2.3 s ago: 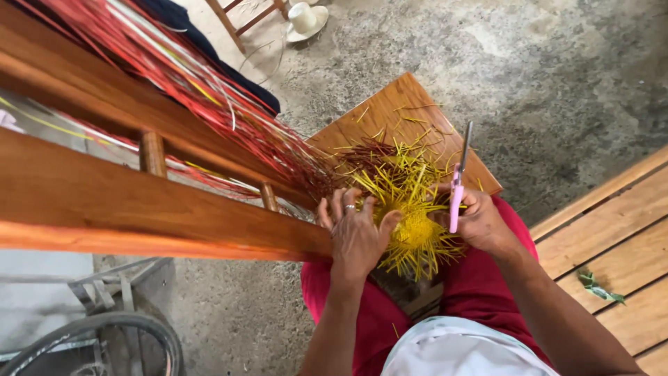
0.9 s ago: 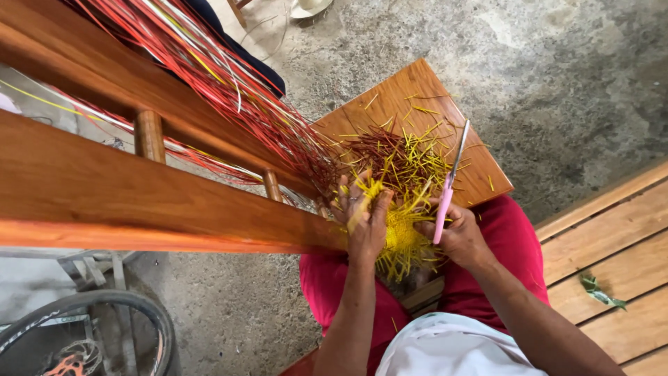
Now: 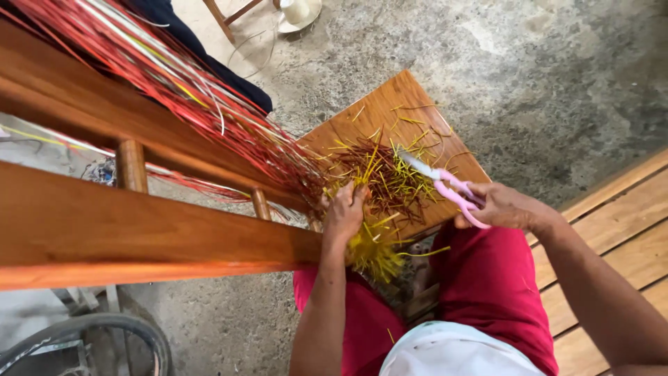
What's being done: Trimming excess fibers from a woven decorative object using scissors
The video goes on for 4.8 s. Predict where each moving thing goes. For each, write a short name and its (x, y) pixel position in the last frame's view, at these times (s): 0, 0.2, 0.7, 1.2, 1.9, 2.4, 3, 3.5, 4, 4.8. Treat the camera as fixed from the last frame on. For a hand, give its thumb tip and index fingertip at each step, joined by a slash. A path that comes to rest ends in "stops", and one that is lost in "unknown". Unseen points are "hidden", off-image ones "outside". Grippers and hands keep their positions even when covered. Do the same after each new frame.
pink-handled scissors: (440, 179) (431, 194) (421, 194) (406, 193) (403, 192) (404, 195) (471, 174) (476, 157) (490, 160) (481, 165)
yellow woven straw ornament: (369, 244) (367, 245) (359, 239) (357, 247) (354, 248) (356, 248) (388, 199) (398, 207) (414, 217) (405, 220)
left hand: (361, 188)/(363, 193) (368, 184)/(369, 195) (359, 181)/(365, 187) (372, 191)/(373, 200) (378, 190)/(377, 197) (379, 192)/(380, 193) (329, 163)/(332, 163) (355, 175)/(356, 172) (381, 222)/(391, 229) (382, 233)/(378, 215)
right hand: (456, 220)/(454, 204) (453, 229)/(457, 222) (441, 228)/(453, 221) (426, 224)/(438, 219) (424, 220)/(435, 219) (426, 225)/(437, 223) (439, 227)/(441, 200) (428, 209)/(444, 205) (436, 216)/(449, 204) (438, 225)/(451, 221)

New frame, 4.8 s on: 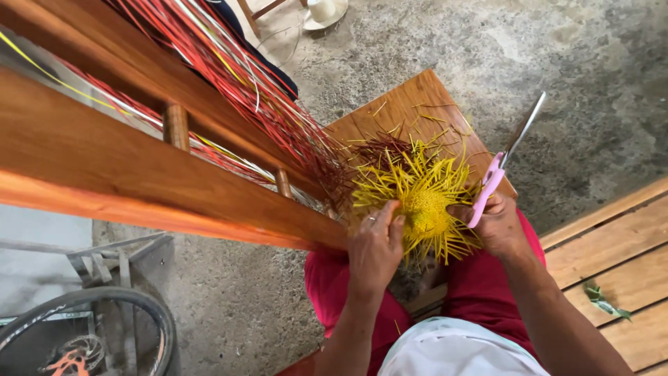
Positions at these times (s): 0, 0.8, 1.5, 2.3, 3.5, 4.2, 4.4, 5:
pink-handled scissors: (502, 162) (498, 166) (490, 173) (470, 169) (472, 186) (462, 191) (460, 193) (424, 201)
yellow woven straw ornament: (423, 209) (422, 209) (421, 209) (415, 222) (410, 218) (412, 222) (406, 220) (398, 218)
left hand: (400, 217)/(398, 200) (401, 207)/(389, 197) (398, 200)/(379, 189) (408, 195)/(374, 196) (403, 197)/(373, 197) (407, 188)/(396, 191) (395, 180)/(380, 167) (392, 182)/(389, 175)
right hand: (454, 219)/(468, 215) (452, 217)/(462, 206) (450, 215)/(456, 196) (432, 219)/(437, 208) (427, 220)/(436, 205) (424, 225)/(429, 210) (420, 227)/(426, 212) (421, 237)/(415, 209)

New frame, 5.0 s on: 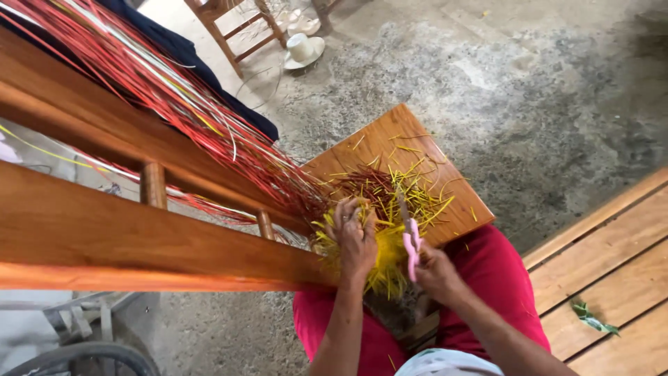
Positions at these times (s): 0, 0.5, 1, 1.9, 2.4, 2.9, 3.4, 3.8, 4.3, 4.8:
pink-handled scissors: (408, 230) (421, 196) (432, 164) (437, 219) (419, 222) (425, 219) (427, 222) (427, 220) (429, 225) (420, 222)
yellow woven straw ornament: (383, 249) (368, 235) (399, 246) (369, 262) (369, 265) (364, 251) (367, 257) stops
left hand: (373, 215)/(371, 207) (416, 229)/(395, 214) (405, 224)/(394, 217) (372, 208)/(368, 201) (379, 213)/(378, 225) (374, 201)/(375, 218) (374, 204)/(374, 220) (380, 205)/(379, 221) (379, 206)/(377, 221) (389, 209)/(386, 225)
right hand: (409, 265)/(400, 238) (404, 238)/(409, 219) (418, 201)/(422, 190) (463, 259)/(443, 241) (439, 261)/(443, 252) (446, 250)/(451, 249) (447, 258)/(445, 255) (446, 249)/(452, 251) (449, 254)/(462, 256) (438, 245)/(447, 248)

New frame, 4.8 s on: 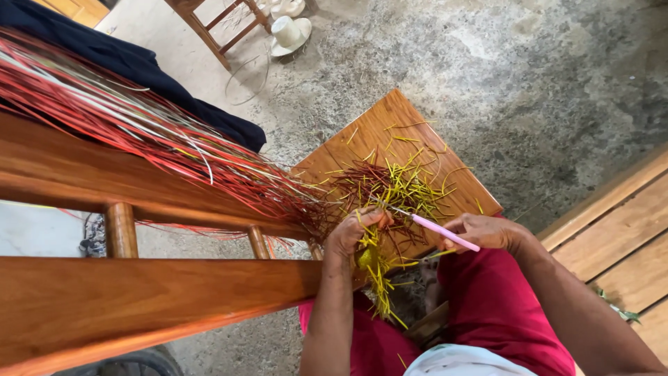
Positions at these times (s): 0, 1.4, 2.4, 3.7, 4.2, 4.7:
pink-handled scissors: (420, 220) (419, 214) (451, 196) (440, 192) (431, 201) (430, 204)
yellow woven straw ornament: (372, 261) (374, 266) (393, 217) (407, 246) (404, 244) (397, 248)
left hand: (385, 209)/(384, 227) (394, 216)/(389, 229) (358, 190)/(357, 192) (391, 219)/(380, 220) (384, 215)/(378, 213) (378, 220)/(375, 218)
right hand: (440, 244)/(450, 245) (442, 243)/(456, 240) (431, 245)/(435, 215) (429, 237)/(437, 231) (429, 239)/(429, 235) (429, 244)/(429, 239)

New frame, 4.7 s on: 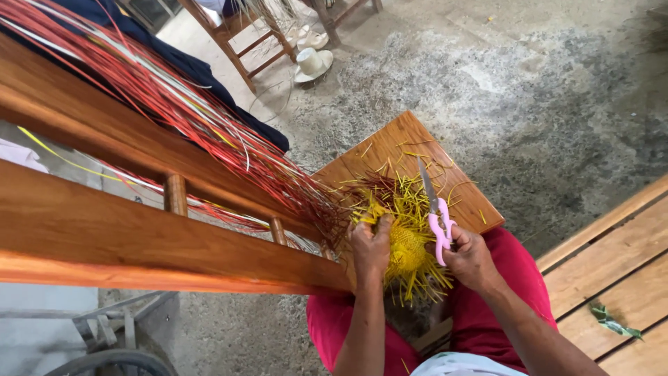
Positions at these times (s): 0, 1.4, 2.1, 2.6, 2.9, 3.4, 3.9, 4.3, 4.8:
pink-handled scissors: (435, 211) (438, 214) (429, 217) (430, 216) (425, 214) (448, 194) (449, 200) (459, 178) (467, 177)
yellow woven straw ornament: (403, 250) (380, 253) (378, 260) (380, 263) (379, 262) (393, 234) (396, 229) (413, 232) (417, 232)
left hand: (387, 221)/(383, 222) (391, 205)/(394, 213) (399, 214)/(400, 220) (401, 213)/(402, 221) (402, 214)/(401, 223) (367, 188)/(371, 189) (351, 204)/(351, 200) (314, 196)/(314, 191) (344, 221)/(344, 216)
right hand: (433, 248)/(433, 242) (457, 244)/(463, 241) (450, 243)/(457, 240) (448, 242)/(461, 242) (444, 240)/(457, 240) (451, 226)/(452, 224) (431, 244)/(436, 222) (439, 229)/(450, 222) (446, 227)/(455, 221)

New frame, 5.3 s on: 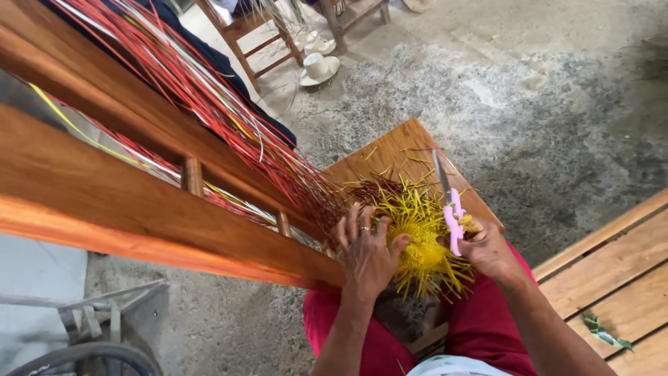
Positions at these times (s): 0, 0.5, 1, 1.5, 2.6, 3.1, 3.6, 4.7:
pink-handled scissors: (450, 202) (441, 200) (427, 209) (423, 212) (423, 217) (422, 225) (404, 233) (399, 237)
yellow woven straw ornament: (420, 249) (414, 250) (409, 257) (407, 261) (399, 263) (398, 266) (391, 268) (387, 276)
left hand: (409, 237)/(386, 222) (403, 228)/(391, 228) (395, 224)/(392, 225) (396, 224)/(393, 224) (387, 227)/(386, 239) (389, 219)/(395, 220) (388, 218)/(395, 216) (380, 221)/(390, 228)
right hand: (444, 241)/(449, 234) (436, 245)/(440, 240) (429, 250)/(431, 251) (425, 251)/(428, 251) (425, 257)/(425, 254) (419, 260)/(420, 256) (409, 266)/(407, 264) (404, 273)/(405, 274)

